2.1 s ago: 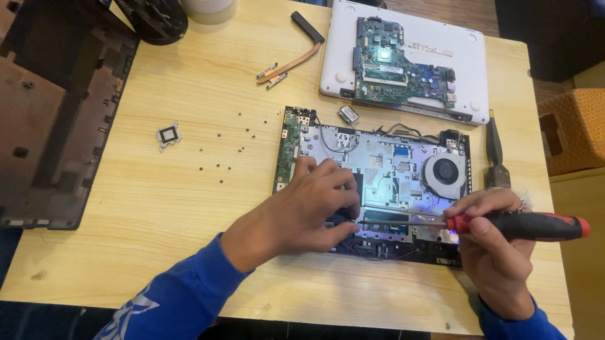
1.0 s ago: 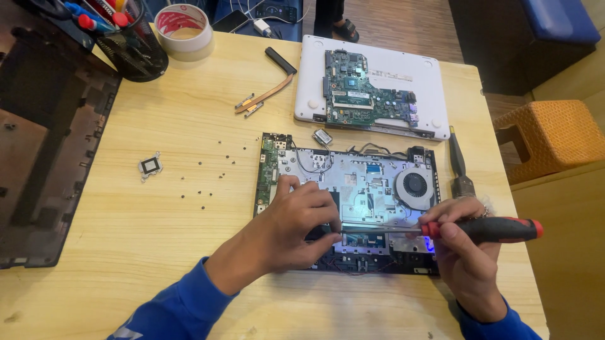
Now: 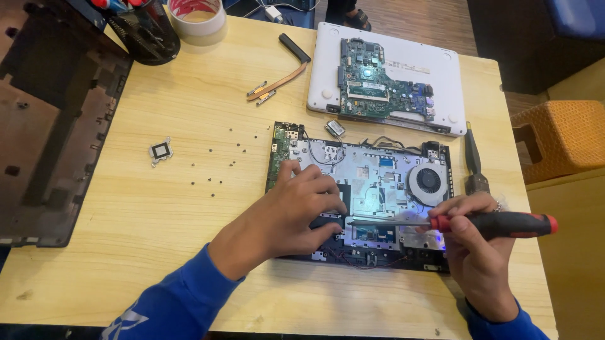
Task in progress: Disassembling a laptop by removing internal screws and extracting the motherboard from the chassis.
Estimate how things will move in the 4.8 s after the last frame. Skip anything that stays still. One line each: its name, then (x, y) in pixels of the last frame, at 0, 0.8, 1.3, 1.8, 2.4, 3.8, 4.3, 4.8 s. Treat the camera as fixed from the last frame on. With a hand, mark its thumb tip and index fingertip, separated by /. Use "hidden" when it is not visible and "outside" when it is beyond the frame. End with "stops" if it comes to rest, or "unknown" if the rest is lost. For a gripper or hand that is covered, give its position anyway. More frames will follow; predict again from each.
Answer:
red and black screwdriver: (467, 224) (464, 224) (459, 227) (456, 227) (455, 228) (383, 218) (402, 210) (397, 212)
left hand: (338, 231)/(340, 215) (333, 243)/(334, 229) (332, 243)/(334, 230) (335, 243)/(334, 232) (338, 244)/(331, 240) (347, 231)/(345, 233) (363, 238)/(373, 230) (357, 233)/(363, 232)
right hand: (454, 220)/(455, 215) (451, 219)/(452, 214) (445, 220)/(447, 217) (443, 221)/(446, 216) (436, 223)/(442, 220) (348, 225)/(357, 221) (353, 216)/(383, 205) (375, 235)/(371, 219)

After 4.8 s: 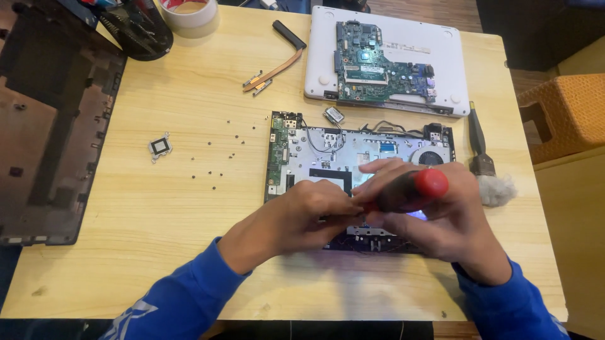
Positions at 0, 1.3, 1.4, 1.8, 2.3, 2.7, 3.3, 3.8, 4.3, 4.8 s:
red and black screwdriver: (395, 195) (405, 204) (406, 203) (409, 212) (449, 186) (497, 192) (473, 195) (458, 192) stops
left hand: (357, 219)/(364, 218) (363, 225)/(372, 218) (363, 221)/(365, 219) (350, 224)/(340, 226) (340, 233)/(357, 206) (340, 233)/(351, 206) (371, 253)/(376, 212) (394, 258)/(382, 226) (397, 259)/(391, 228) (398, 251)/(397, 225)
right hand: (373, 219)/(369, 204) (368, 227)/(389, 211) (362, 224)/(391, 212) (374, 233)/(364, 217) (400, 176)/(419, 184) (460, 165)/(470, 173) (443, 161)/(455, 176) (430, 159)/(445, 177) (426, 160)/(442, 173) (427, 161)/(440, 177)

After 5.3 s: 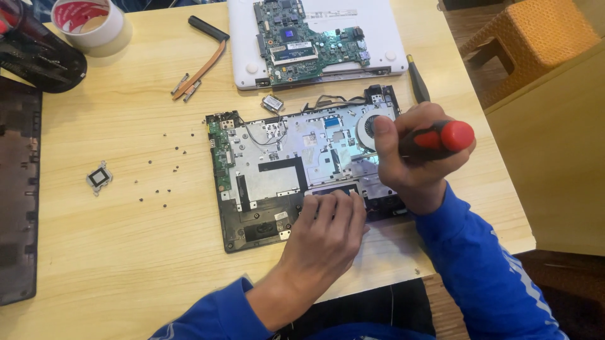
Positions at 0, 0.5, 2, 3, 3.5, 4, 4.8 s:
red and black screwdriver: (410, 144) (434, 140) (394, 176) (349, 181) (346, 185) (350, 184) (439, 109)
left hand: (364, 218)/(352, 194) (355, 219)/(333, 188) (130, 133)/(137, 131) (177, 174)/(177, 167) (173, 166)/(171, 175) (166, 166)/(166, 176) (331, 149)/(318, 144)
right hand: (382, 118)/(398, 126) (390, 130)/(413, 149) (354, 157)/(371, 155) (319, 167)/(337, 163) (316, 173)/(332, 168) (319, 168)/(334, 164) (453, 86)/(453, 92)

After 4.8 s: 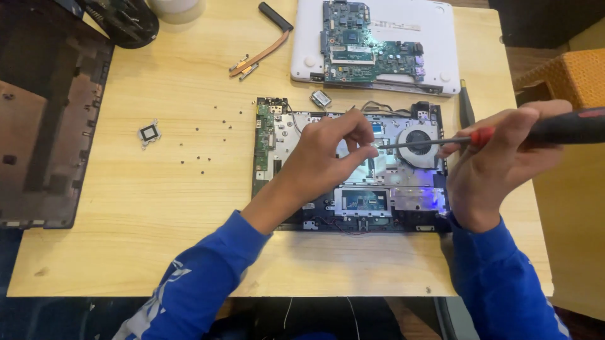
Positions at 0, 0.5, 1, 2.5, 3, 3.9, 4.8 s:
red and black screwdriver: (496, 135) (488, 139) (484, 136) (486, 159) (484, 160) (483, 163) (464, 176)
tiny black screw: (378, 147) (375, 161) (370, 165) (399, 201) (399, 201) (397, 201) hidden
left hand: (374, 153)/(364, 146) (372, 170)/(365, 172) (366, 167)/(366, 168) (372, 201)/(381, 191) (372, 199)/(381, 190) (371, 197)/(380, 190) (413, 199)/(409, 186)
right hand: (520, 115)/(513, 121) (488, 120)/(485, 123) (487, 113)/(480, 120) (452, 136)/(465, 154) (450, 136)/(465, 156) (445, 140)/(460, 158) (408, 154)/(440, 173)

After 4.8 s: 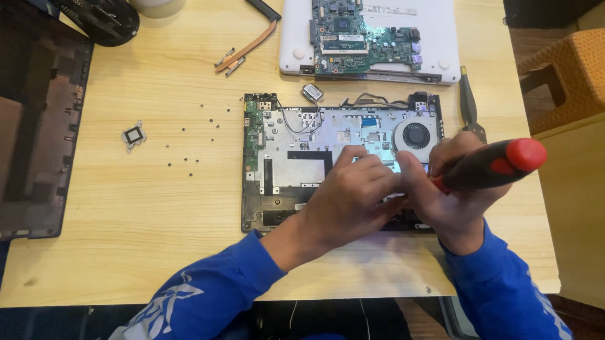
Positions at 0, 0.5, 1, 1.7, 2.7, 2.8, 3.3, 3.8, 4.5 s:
red and black screwdriver: (463, 175) (472, 175) (475, 180) (469, 172) (471, 179) (461, 179) (451, 179) (461, 197) (460, 179)
left hand: (409, 199)/(406, 186) (401, 202)/(415, 195) (404, 201)/(416, 195) (393, 202)/(412, 200) (397, 205)/(412, 205) (395, 205)/(417, 204) (388, 204)/(414, 203) (393, 208)/(415, 187) (400, 201)/(402, 196)
right hand: (403, 152)/(438, 171) (467, 203)/(435, 176) (434, 207)/(463, 174) (451, 205)/(432, 167) (449, 213)/(427, 174) (460, 210)/(428, 174) (447, 210)/(425, 178) (438, 230)/(414, 192) (416, 207)/(433, 187)

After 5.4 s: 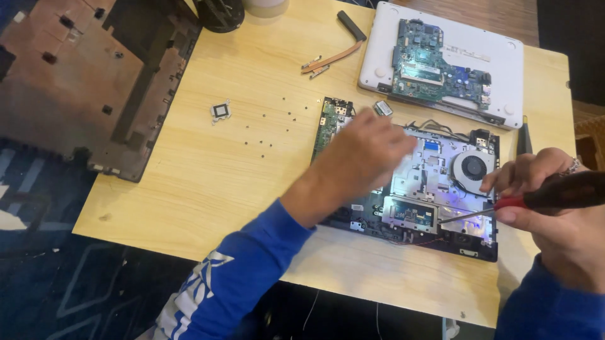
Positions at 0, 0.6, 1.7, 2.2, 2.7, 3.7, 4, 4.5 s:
red and black screwdriver: (531, 200) (555, 193) (463, 169) (465, 168) (479, 168) (469, 164) stops
open black laptop chassis: (408, 181) (408, 181) (379, 190) (377, 193) (385, 192) (380, 193) stops
left hand: (393, 152)/(409, 145) (278, 96)/(275, 97) (284, 97)/(285, 100) (257, 83)/(256, 85) (275, 100)/(278, 81) (319, 98)/(299, 62) (304, 92)/(289, 57) (282, 102)/(271, 73)
right hand: (490, 212)/(523, 194) (557, 148)/(542, 154) (447, 163)/(465, 177) (453, 157)/(467, 172) (466, 158)/(484, 174) (459, 156)/(476, 170) stops

